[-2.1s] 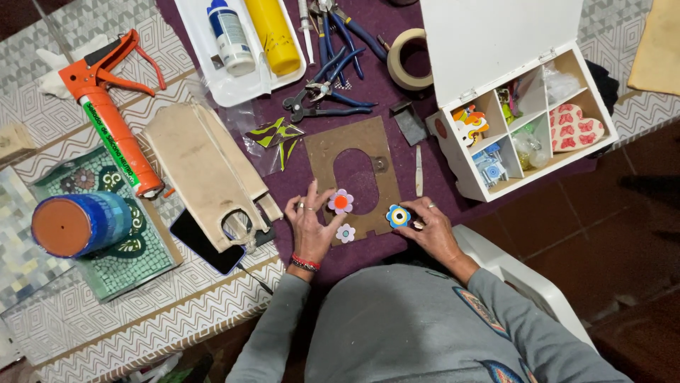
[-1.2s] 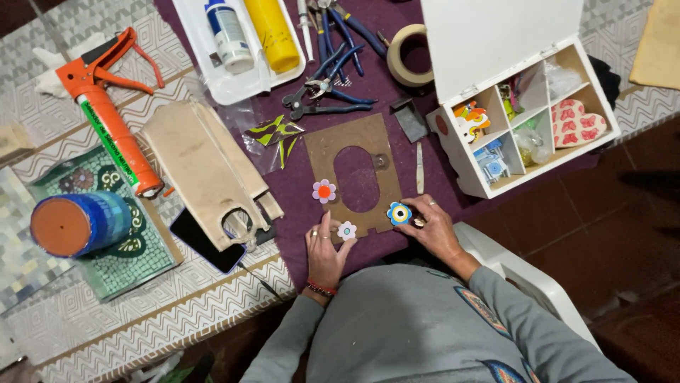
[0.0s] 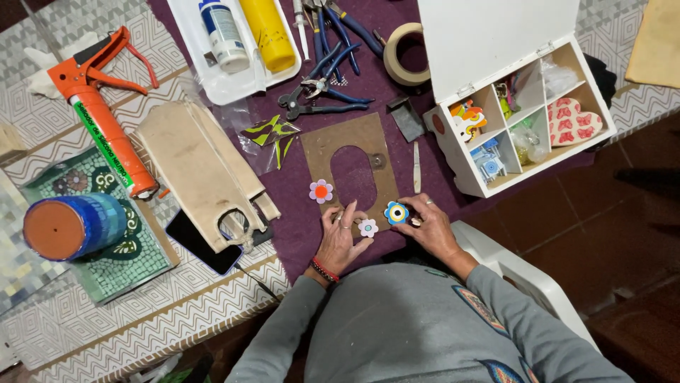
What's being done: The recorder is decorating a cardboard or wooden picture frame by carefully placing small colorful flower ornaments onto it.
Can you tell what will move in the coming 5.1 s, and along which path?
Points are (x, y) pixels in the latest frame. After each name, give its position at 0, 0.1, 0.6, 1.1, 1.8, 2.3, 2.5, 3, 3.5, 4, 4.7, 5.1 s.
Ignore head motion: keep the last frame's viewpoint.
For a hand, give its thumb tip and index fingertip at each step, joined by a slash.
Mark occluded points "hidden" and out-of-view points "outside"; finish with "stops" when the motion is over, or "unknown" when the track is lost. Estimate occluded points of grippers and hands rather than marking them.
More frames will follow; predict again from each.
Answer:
purple flower with orange center: (321, 191) (321, 191) (321, 191) (319, 190) (340, 233) stops
left hand: (369, 238)/(355, 199) (371, 240)/(355, 200) (322, 209)/(305, 174) (323, 205)/(309, 170) (343, 243)/(321, 216) (342, 242)/(332, 218) (344, 242)/(329, 217) (349, 246)/(330, 219) (353, 242)/(324, 214) (351, 244)/(342, 213) (349, 241)/(324, 212) (348, 245)/(323, 210)

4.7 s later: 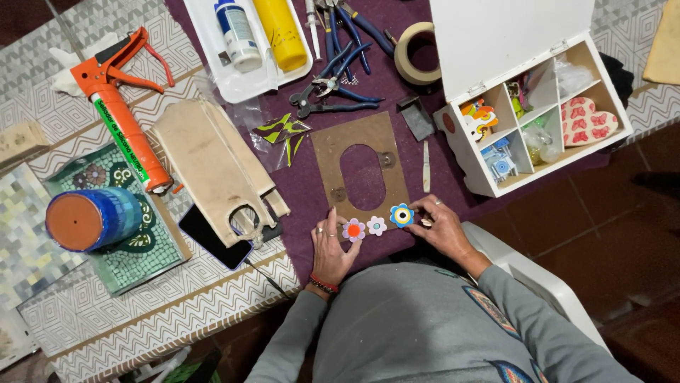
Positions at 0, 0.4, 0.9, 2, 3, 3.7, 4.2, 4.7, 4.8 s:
blue flower with yellow and black center: (402, 215) (402, 215) (402, 215) (402, 214) (405, 215) (355, 190) (325, 198) stops
small peach flower with yellow center: (426, 222) (427, 222) (426, 222) (427, 222) (430, 221) (415, 215) (405, 212) stops
left hand: (359, 238)/(334, 208) (357, 242)/(333, 206) (357, 244)/(332, 207) (361, 242)/(333, 209) (362, 244)/(330, 209) (347, 189)/(349, 169) (323, 204)/(314, 185) stops
right hand: (408, 227)/(409, 208) (407, 228)/(409, 208) (408, 230)/(411, 202) (409, 227)/(409, 208) (409, 226)/(411, 208) (433, 188)/(423, 181) (413, 218)/(416, 193) (407, 217)/(401, 209) (407, 217)/(402, 207)

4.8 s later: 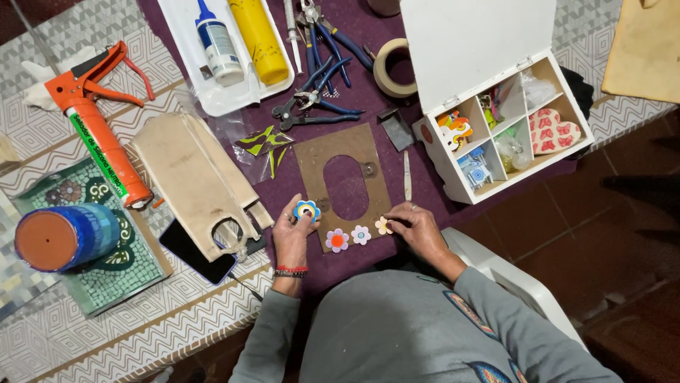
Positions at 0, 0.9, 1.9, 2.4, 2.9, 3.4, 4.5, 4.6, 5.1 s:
purple flower with orange center: (337, 240) (337, 240) (337, 240) (337, 240) (337, 240) (337, 241) (336, 240) (337, 240) (357, 233)
small pale lilac flower with blue center: (361, 235) (361, 235) (361, 235) (361, 235) (361, 235) (361, 235) (355, 234) (356, 233) (397, 204)
blue flower with yellow and black center: (307, 212) (295, 211) (362, 209) (430, 215) (413, 235) (412, 235) hidden hidden (414, 213)
left hand: (309, 216)/(296, 196) (289, 217)/(282, 204) (351, 214)/(353, 195) (342, 258)/(316, 227) (344, 253)/(317, 227) (343, 252)/(318, 228) (341, 248)/(318, 223) (341, 249)/(318, 223) (360, 240)/(338, 209)
right hand: (389, 226)/(383, 217) (393, 236)/(390, 221) (372, 215)/(364, 197) (407, 224)/(413, 214) (396, 241)/(394, 216) (397, 239)/(394, 217) (359, 242)/(368, 238) (361, 242)/(367, 238) (393, 217)/(411, 216)

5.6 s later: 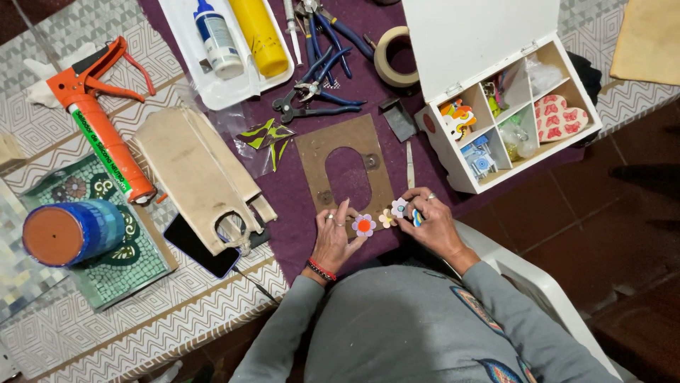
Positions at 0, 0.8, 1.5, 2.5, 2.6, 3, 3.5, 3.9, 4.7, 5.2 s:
small pale lilac flower with blue center: (401, 209) (401, 210) (397, 212) (340, 234) stops
blue flower with yellow and black center: (416, 217) (417, 220) (414, 220) (382, 219) (407, 211) (419, 226) (419, 226) (415, 234) stops
left hand: (364, 235)/(348, 198) (363, 237)/(348, 198) (360, 240)/(345, 199) (341, 249)/(313, 220) (346, 248)/(317, 218) stops
right hand: (397, 220)/(413, 220) (399, 222)/(414, 222) (396, 224)/(411, 224) (367, 219)/(378, 217) (389, 210)/(403, 215) (403, 222)/(417, 229) (402, 224)/(416, 230) (397, 232)/(412, 234) stops

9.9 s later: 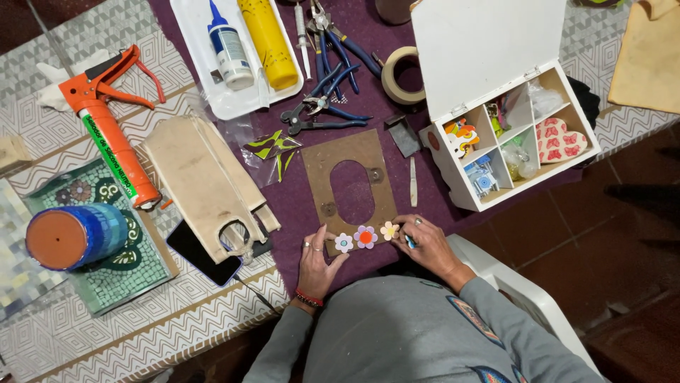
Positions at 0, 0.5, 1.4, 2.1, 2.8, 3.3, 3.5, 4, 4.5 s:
blue flower with yellow and black center: (410, 242) (428, 203) hidden (444, 144) stops
left hand: (348, 254)/(325, 225) (348, 259)/(325, 225) (321, 235)/(306, 212) (304, 228)/(301, 212) (326, 193)/(308, 176) (336, 197)/(325, 171) (320, 201)/(306, 184) (287, 167)/(280, 144) (277, 173)/(269, 146)
right hand: (393, 238)/(406, 241) (430, 208)/(417, 187) (463, 153)/(447, 126) (456, 152)/(447, 137) (343, 188)/(346, 158) (350, 187)/(349, 160) (363, 184)/(362, 159) (375, 195)/(372, 175) (393, 189)/(388, 180)

